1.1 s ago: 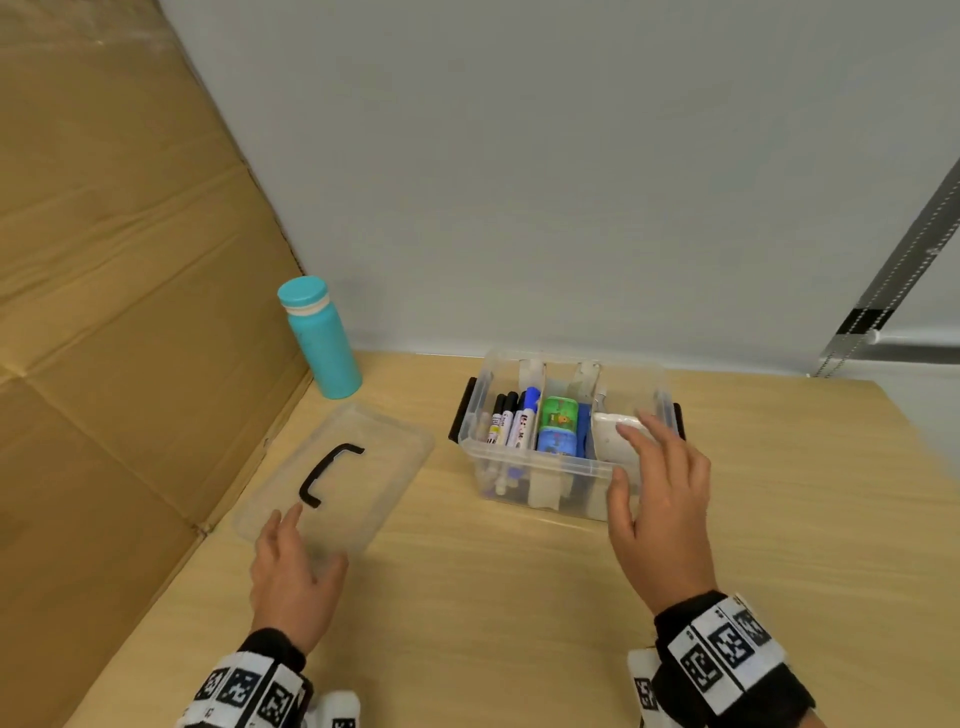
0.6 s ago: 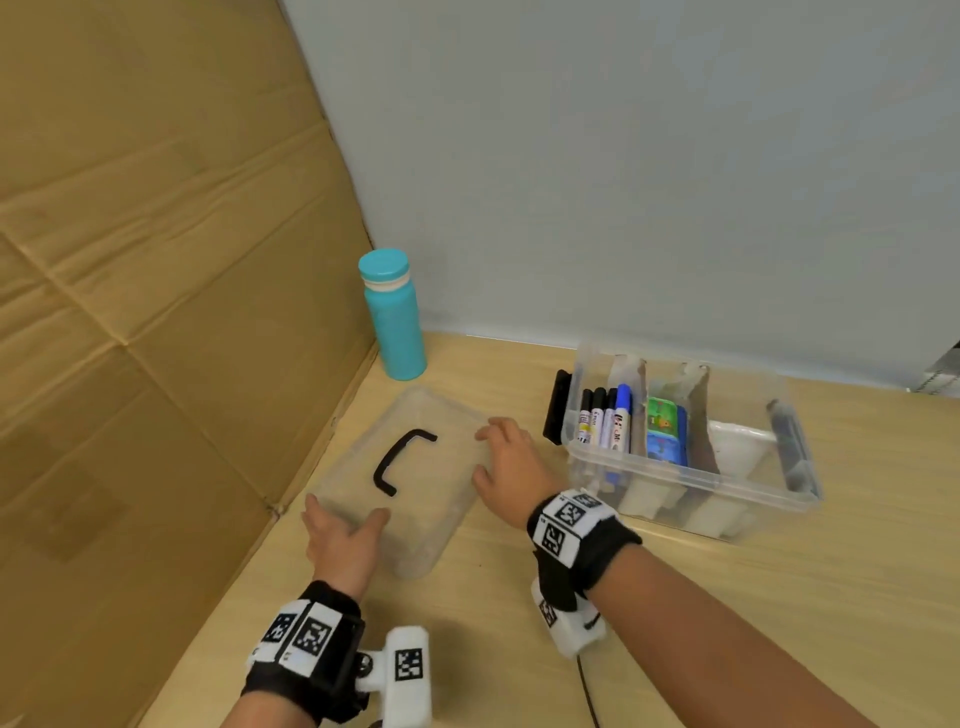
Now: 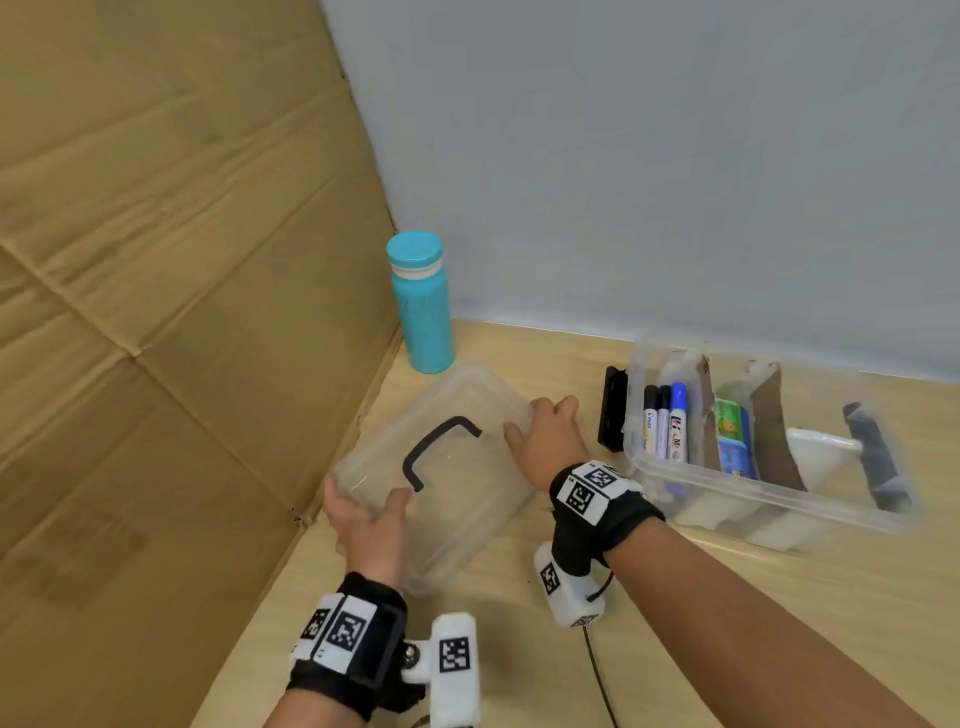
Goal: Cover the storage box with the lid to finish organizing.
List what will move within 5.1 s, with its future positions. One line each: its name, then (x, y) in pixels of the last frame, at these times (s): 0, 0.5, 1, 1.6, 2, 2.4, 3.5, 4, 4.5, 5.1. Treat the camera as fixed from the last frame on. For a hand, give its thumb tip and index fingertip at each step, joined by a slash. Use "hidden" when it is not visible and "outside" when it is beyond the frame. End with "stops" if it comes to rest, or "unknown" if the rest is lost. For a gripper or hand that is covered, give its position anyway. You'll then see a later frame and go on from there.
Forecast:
clear plastic lid with black handle: (441, 468) (550, 427) (793, 413) (750, 422) (744, 418) (751, 426) (748, 420) (750, 422) (747, 421) (768, 427)
left hand: (407, 492)/(333, 469) (457, 454)/(379, 399) (674, 398)/(641, 339) (708, 404)/(650, 377) (707, 410)/(602, 360) (727, 427)/(633, 340) (721, 406)/(626, 351) (735, 410)/(635, 353) (728, 409)/(635, 354) (711, 403)/(620, 348)
right hand: (508, 421)/(535, 409) (674, 425)/(685, 416) (947, 423)/(946, 402) (835, 410)/(876, 377) (804, 409)/(871, 380) (805, 413)/(872, 379) (805, 415)/(881, 378) (806, 417)/(883, 411) (805, 422)/(892, 392) (874, 463)/(937, 418)

